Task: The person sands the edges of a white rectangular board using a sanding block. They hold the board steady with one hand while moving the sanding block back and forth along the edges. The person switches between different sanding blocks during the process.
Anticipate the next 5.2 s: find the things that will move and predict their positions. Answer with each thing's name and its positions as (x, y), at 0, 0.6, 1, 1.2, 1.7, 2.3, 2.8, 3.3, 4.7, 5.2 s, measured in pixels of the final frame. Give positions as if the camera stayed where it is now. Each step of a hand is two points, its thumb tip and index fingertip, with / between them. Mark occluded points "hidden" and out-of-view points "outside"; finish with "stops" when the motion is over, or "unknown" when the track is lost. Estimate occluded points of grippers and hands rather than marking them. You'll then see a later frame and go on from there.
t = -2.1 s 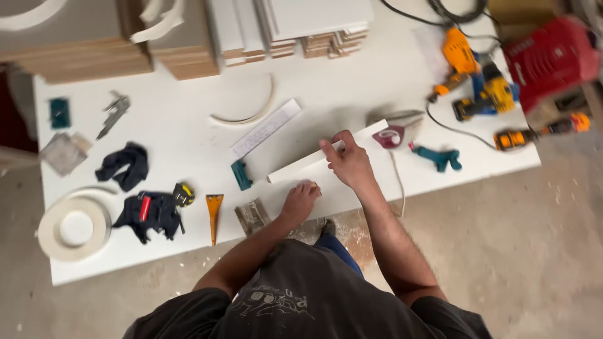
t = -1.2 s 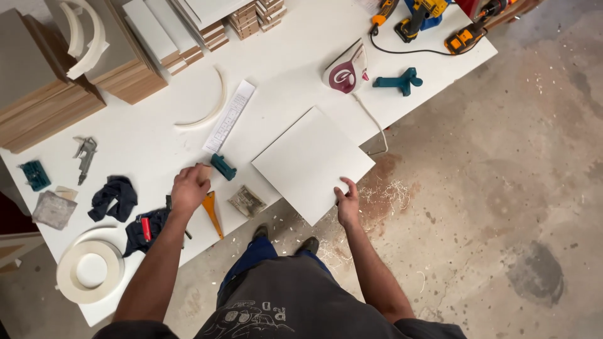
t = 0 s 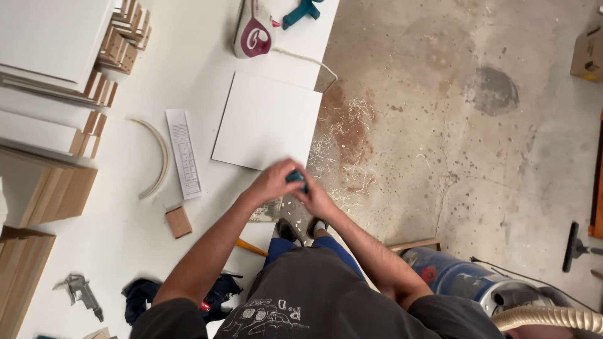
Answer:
small teal edge trimmer: (297, 180) (305, 187) (304, 184) (306, 182) (322, 116) (361, 126) (356, 174) (313, 210) (205, 213) (205, 213)
small wooden sanding block: (178, 222) (178, 222) (178, 222) (178, 222) (178, 222) (178, 222) (178, 222) (178, 222) (229, 190) (316, 190)
worn folded sandpaper: (265, 213) (265, 213) (265, 213) (265, 213) (265, 213) (265, 213) (265, 213) (265, 213) (284, 167) (283, 166)
left hand: (302, 185)/(302, 175) (293, 147)/(282, 125) (293, 142)/(273, 121) (293, 142)/(272, 121) (298, 149)/(281, 126) (293, 146)/(281, 123) (344, 180)/(345, 178) (325, 208)/(319, 203) (245, 194)/(222, 190) (281, 183)/(275, 184)
right hand: (287, 194)/(292, 164) (306, 182)/(305, 188) (300, 177)/(302, 187) (304, 175)/(304, 183) (317, 109)/(316, 119) (361, 120)/(358, 125) (350, 181)/(355, 178) (308, 217)/(312, 210) (289, 168)/(297, 162) (316, 188)/(319, 184)

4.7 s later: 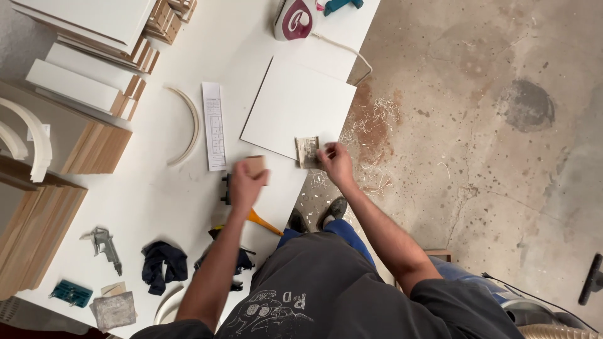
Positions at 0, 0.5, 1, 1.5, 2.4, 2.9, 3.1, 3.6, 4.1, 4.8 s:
small wooden sanding block: (254, 168) (339, 178) (319, 166) (316, 169) (384, 153) (350, 166) (335, 169) (346, 120) (356, 98) (357, 90)
worn folded sandpaper: (309, 153) (308, 152) (302, 166) (316, 170) (387, 153) (349, 166) (334, 168) (346, 118) (355, 96) (356, 88)
left hand: (269, 173)/(247, 166) (304, 168)/(297, 169) (294, 154)/(298, 150) (311, 166)/(311, 152) (321, 128)/(311, 111) (327, 112)/(318, 90) (328, 114)/(317, 91) (330, 120)/(319, 95) stops
right hand: (315, 153)/(323, 149) (340, 176)/(344, 173) (325, 171)/(331, 155) (323, 175)/(331, 161) (395, 151)/(391, 130) (343, 170)/(351, 157) (328, 174)/(336, 164) (341, 123)/(344, 117) (350, 98)/(356, 92) (346, 100)/(351, 91)

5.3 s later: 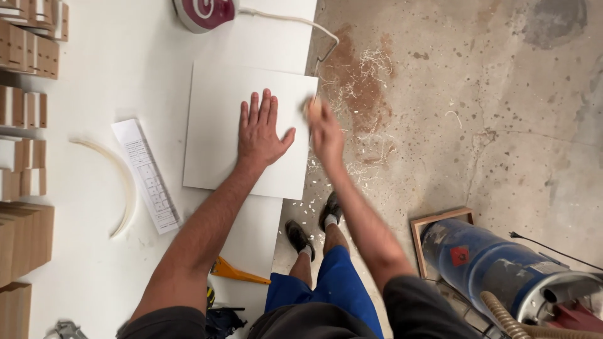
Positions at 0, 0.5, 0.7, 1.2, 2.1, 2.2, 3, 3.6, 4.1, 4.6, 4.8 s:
small wooden sanding block: (313, 109) (304, 186) (309, 141) (305, 188) (304, 136) (310, 89) (303, 113) (306, 72) (315, 69) (307, 117) (290, 217)
worn folded sandpaper: (309, 110) (300, 187) (305, 142) (301, 189) (301, 137) (306, 90) (299, 114) (303, 75) (312, 71) (303, 118) (287, 218)
left hand: (294, 131)/(275, 98) (289, 125)/(273, 96) (288, 126)/(273, 96) (286, 126)/(272, 97) (282, 124)/(273, 98) (281, 124)/(272, 97) (279, 122)/(272, 98) stops
right hand: (306, 118)/(307, 104) (305, 186)/(301, 176) (306, 161)/(307, 149) (303, 194)/(302, 182) (294, 160)/(303, 149) (293, 156)/(299, 145) (290, 117)/(302, 106) (301, 86)/(301, 73) (319, 87)/(314, 73) (302, 137)/(299, 124) (285, 223)/(281, 219)

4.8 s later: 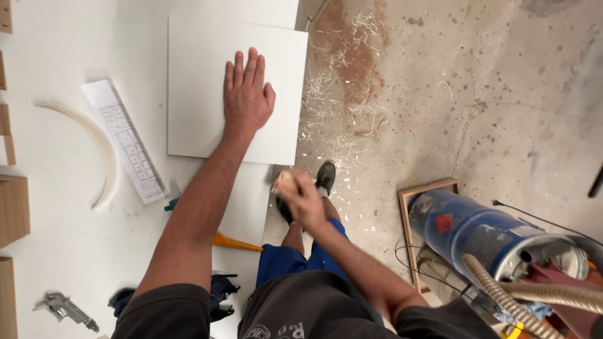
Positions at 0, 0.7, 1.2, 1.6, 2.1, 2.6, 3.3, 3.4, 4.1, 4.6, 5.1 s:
small wooden sanding block: (285, 184) (259, 197) (259, 197) (259, 197) (259, 197) (259, 197) (259, 197) (259, 197) (313, 176) (303, 123) (299, 130)
worn folded sandpaper: (283, 185) (262, 197) (262, 197) (262, 197) (262, 197) (262, 197) (262, 197) (262, 197) (313, 177) (300, 124) (297, 131)
orange-yellow scraper: (233, 243) (265, 203) (285, 181) (299, 119) (357, 23) (324, 41) (236, 245) (230, 245) (230, 237) stops
right hand: (280, 190)/(277, 184) (262, 217)/(261, 207) (285, 179)/(284, 187) (298, 112)/(296, 119) (333, 21)/(335, 34) (297, 48)/(309, 58) (249, 251)/(250, 244) (234, 246)/(238, 243) (327, 174)/(317, 160) (300, 138)/(300, 125) (299, 144)/(301, 133)

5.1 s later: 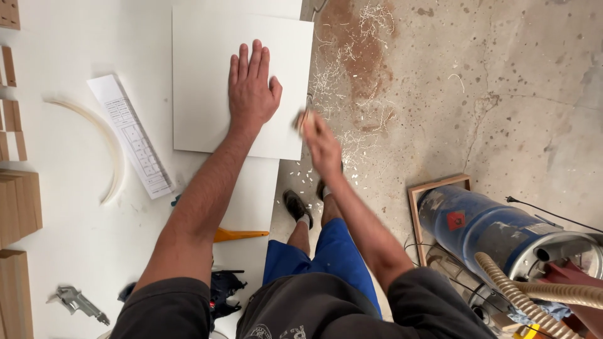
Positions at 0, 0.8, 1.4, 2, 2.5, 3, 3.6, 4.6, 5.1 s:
small wooden sanding block: (305, 123) (304, 141) (294, 152) (311, 48) (312, 34) (312, 64) (304, 16) (306, 101) (298, 85)
worn folded sandpaper: (302, 124) (300, 142) (291, 153) (308, 49) (309, 36) (308, 66) (300, 18) (302, 102) (294, 86)
right hand: (305, 138)/(306, 126) (304, 151)/(304, 139) (296, 148)/(298, 135) (307, 78)/(309, 65) (306, 61)/(306, 49) (305, 70)/(308, 55) (296, 36)/(299, 25) (304, 112)/(303, 102) (298, 92)/(295, 75)

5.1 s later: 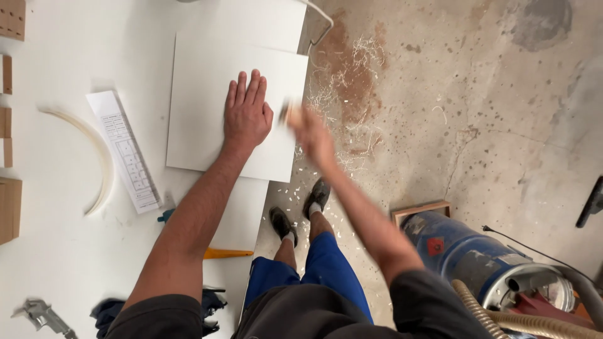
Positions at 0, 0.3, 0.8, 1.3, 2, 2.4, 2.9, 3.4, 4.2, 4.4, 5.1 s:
small wooden sanding block: (292, 115) (298, 65) (245, 205) (246, 211) (246, 211) (246, 211) (246, 211) (246, 211) (246, 211) (241, 210) (309, 105)
worn folded sandpaper: (288, 116) (294, 66) (246, 206) (250, 211) (250, 211) (250, 211) (250, 211) (250, 211) (250, 211) (243, 209) (305, 107)
left hand: (265, 100)/(265, 75) (264, 100)/(264, 76) (254, 96)/(259, 75) (242, 97)/(248, 76) (250, 99)/(252, 79) (250, 100)/(253, 81) (251, 101)/(254, 81) (207, 102)/(184, 86) (207, 101)/(185, 86) (208, 101)/(186, 85) (263, 76)/(248, 51)
right hand: (291, 123)/(289, 106) (291, 83)/(294, 74) (244, 221)/(241, 210) (287, 92)/(286, 58) (275, 172)/(283, 164) (299, 131)/(294, 134) (323, 59)/(302, 80) (297, 99)/(301, 101) (249, 202)/(251, 176) (242, 240)/(235, 210) (303, 115)/(310, 101)

